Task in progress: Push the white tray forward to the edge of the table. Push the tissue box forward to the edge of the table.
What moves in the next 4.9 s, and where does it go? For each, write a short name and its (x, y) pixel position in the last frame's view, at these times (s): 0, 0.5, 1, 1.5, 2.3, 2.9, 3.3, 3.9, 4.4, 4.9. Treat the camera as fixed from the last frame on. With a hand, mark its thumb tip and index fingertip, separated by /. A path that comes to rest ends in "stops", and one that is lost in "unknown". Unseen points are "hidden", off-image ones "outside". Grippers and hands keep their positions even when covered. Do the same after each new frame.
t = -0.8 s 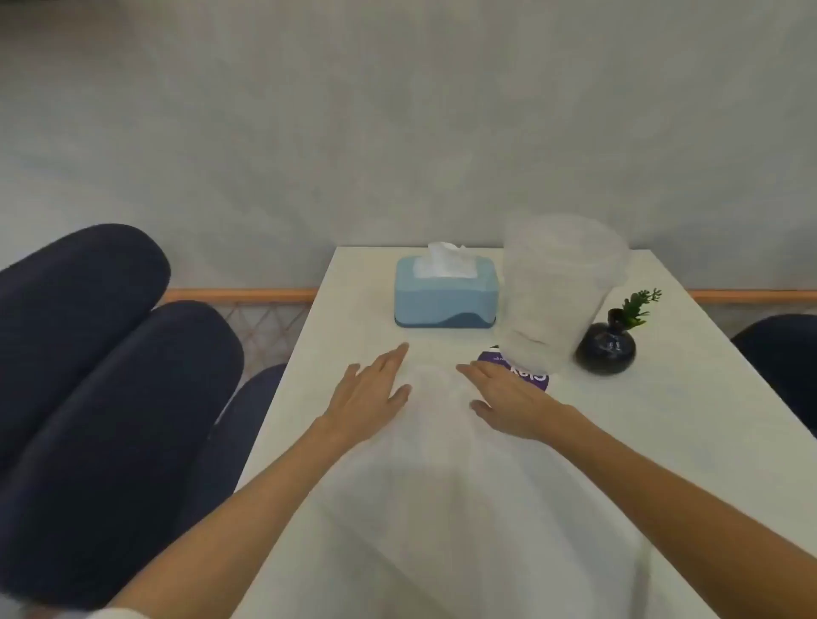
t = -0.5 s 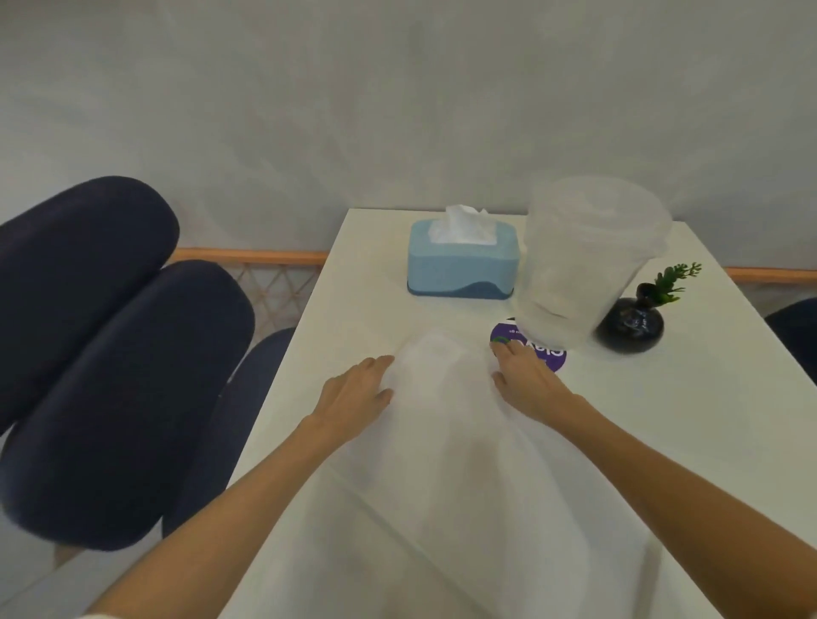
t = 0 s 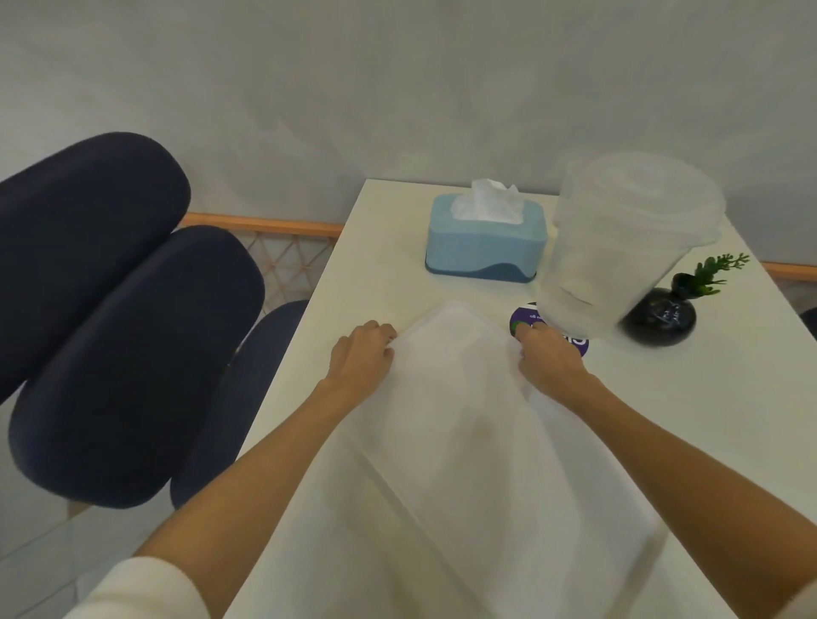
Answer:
white tray: (479, 453) (460, 424) (405, 413) (399, 395) (408, 402) (412, 406) (409, 412) stops
blue tissue box: (485, 237) (485, 237) (485, 237) (485, 237) (485, 237) (485, 237) (481, 235) (453, 229) (405, 212) (402, 198)
left hand: (385, 347)/(390, 333) (350, 384)/(329, 372) (315, 344)/(313, 343) (310, 315)/(311, 313) (308, 306)/(312, 307) (326, 284)/(322, 282) (422, 202)/(404, 196) (420, 198)/(410, 220) (368, 184)/(367, 201) (366, 170)/(366, 189)
right hand: (529, 357)/(524, 332) (525, 355)/(526, 340) (491, 362)/(500, 341) (466, 354)/(483, 333) (478, 333)/(478, 344) (486, 304)/(492, 319) (499, 236)/(516, 219) (466, 232)/(482, 211) (418, 205)/(425, 195) (418, 192)/(422, 182)

